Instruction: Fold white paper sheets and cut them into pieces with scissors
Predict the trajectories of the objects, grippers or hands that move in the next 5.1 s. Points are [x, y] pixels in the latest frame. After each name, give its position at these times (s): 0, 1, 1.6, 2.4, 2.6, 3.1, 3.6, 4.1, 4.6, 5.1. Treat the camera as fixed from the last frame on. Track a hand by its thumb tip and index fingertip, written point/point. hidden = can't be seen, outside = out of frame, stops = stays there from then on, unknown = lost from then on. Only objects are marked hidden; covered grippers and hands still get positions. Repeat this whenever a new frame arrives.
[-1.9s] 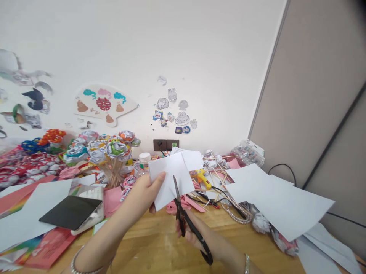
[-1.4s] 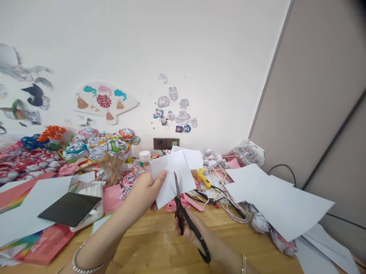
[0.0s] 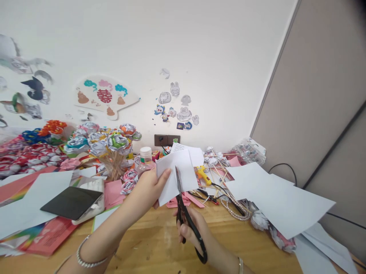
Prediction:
black-handled scissors: [182, 205] [185, 208] [187, 203] [187, 203] [190, 203] [191, 204] [190, 205] [189, 207] [189, 210] [192, 210]
folded white paper: [175, 177] [177, 179] [179, 181] [179, 180] [180, 183] [180, 184] [179, 186] [179, 187] [179, 188] [180, 191]
left hand: [171, 171]/[166, 181] [174, 173]/[170, 183] [177, 176]/[174, 190] [178, 176]/[174, 190] [179, 178]/[176, 193] [180, 175]/[179, 188] [172, 169]/[170, 162] [172, 169]/[169, 168] [171, 169]/[169, 169] [173, 171]/[172, 170]
right hand: [179, 229]/[175, 218] [177, 227]/[178, 223] [186, 222]/[178, 219] [185, 219]/[179, 218] [189, 215]/[180, 215] [187, 216]/[183, 218] [186, 218]/[181, 218] [185, 221]/[179, 221] [180, 222]/[179, 223] [186, 217]/[182, 225]

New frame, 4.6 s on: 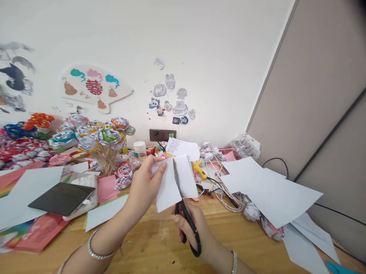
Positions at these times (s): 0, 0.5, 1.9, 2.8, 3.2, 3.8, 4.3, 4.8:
folded white paper: [172, 183] [174, 185] [174, 188] [173, 190] [174, 195] [171, 201] stops
left hand: [164, 164]/[163, 163] [167, 166]/[166, 165] [169, 168]/[168, 169] [169, 170]/[167, 171] [172, 175]/[170, 177] [170, 181]/[169, 182] [170, 183]/[168, 184] [171, 186]/[169, 186]
right hand: [174, 216]/[173, 216] [179, 211]/[175, 219] [176, 210]/[180, 218] [173, 208]/[179, 225] [177, 207]/[180, 221] [172, 210]/[178, 224] [171, 211]/[178, 224] [171, 207]/[178, 222]

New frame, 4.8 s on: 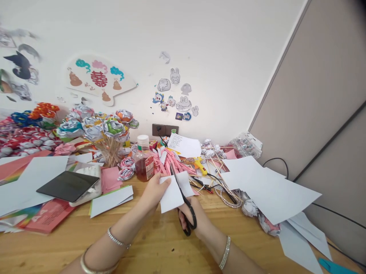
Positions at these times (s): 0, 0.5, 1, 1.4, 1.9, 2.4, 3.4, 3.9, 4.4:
black-handled scissors: [184, 199] [213, 191] stops
folded white paper: [172, 193] [148, 187] [141, 190] [151, 185] [148, 181] [159, 211] [154, 193] [167, 183] [172, 178]
small white paper pieces: hidden [175, 182] [175, 182] [176, 174] hidden hidden hidden hidden hidden
stack of white and green paper strips: [111, 201] [111, 201] [111, 201] [111, 201] [111, 201] [111, 201] [111, 201] [111, 201] [120, 196]
left hand: [173, 179]/[171, 179] [147, 174]/[147, 173] [141, 173]/[146, 173] [159, 182]/[157, 180] [153, 177]/[162, 180] [170, 193]/[172, 200] [150, 180]/[157, 179] [150, 176]/[148, 172] [114, 205]/[123, 192]
right hand: [173, 198]/[179, 213] [206, 190]/[208, 194] [186, 186]/[192, 177] [177, 189]/[179, 176] [161, 197]/[155, 187] [170, 184]/[161, 180] [157, 209]/[151, 198] [181, 182]/[176, 182] [185, 178]/[184, 183]

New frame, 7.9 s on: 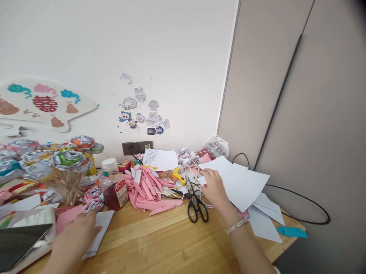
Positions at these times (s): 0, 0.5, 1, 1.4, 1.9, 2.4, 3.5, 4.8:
long white paper strip: [210, 167] [213, 168] [213, 159] [159, 226] [155, 230] [155, 231] [151, 235] [146, 218]
long white paper strip: [203, 181] [203, 181] [203, 181] [203, 181] [212, 172] [158, 222] hidden hidden
right hand: [208, 185]/[199, 174] [217, 185]/[216, 184] [220, 163]/[215, 161] [176, 205]/[171, 205] [220, 183]/[220, 186] [159, 259]/[160, 254] [167, 249]/[164, 239] [176, 212]/[176, 200]

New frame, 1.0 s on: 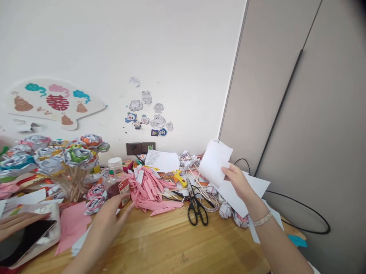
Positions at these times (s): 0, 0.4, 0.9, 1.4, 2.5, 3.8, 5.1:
long white paper strip: [215, 163] [160, 225] [157, 229] [157, 230] [153, 234] [149, 217] [146, 220]
long white paper strip: [205, 185] [205, 185] [213, 175] [161, 221] hidden hidden hidden
large white paper sheets: [247, 190] [247, 190] [247, 190] [247, 190] [247, 190] [247, 190] [232, 184]
left hand: [136, 205]/[131, 198] [163, 223]/[164, 216] [159, 225]/[157, 221] [156, 216]/[160, 221] [155, 214]/[162, 217] [134, 220]/[131, 216] [137, 217]/[136, 223]
right hand: [222, 167]/[217, 165] [177, 205]/[173, 205] [221, 187]/[220, 190] [159, 259]/[160, 254] [167, 249]/[164, 240] [178, 213]/[177, 202] [215, 207]/[211, 192]

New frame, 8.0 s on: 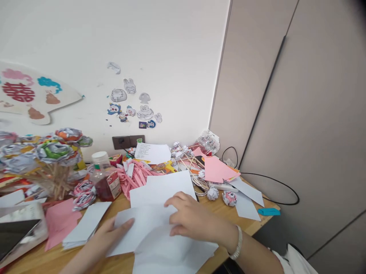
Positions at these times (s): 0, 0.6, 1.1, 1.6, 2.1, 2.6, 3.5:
long white paper strip: [143, 227] [153, 227] [150, 238] [146, 251] hidden hidden hidden
pink paper sheet: [215, 170] [215, 170] [211, 161] [160, 220] [156, 233] [156, 231] [155, 239]
pink, orange and yellow paper stack: [229, 172] [229, 172] [229, 172] [229, 172] [218, 167] [215, 167] [162, 235]
right hand: [168, 236]/[173, 228] [187, 191]/[187, 177] [219, 169]/[213, 166] [190, 211]/[186, 211] [227, 172]/[228, 167] [227, 174]/[228, 173] [191, 214]/[191, 211]

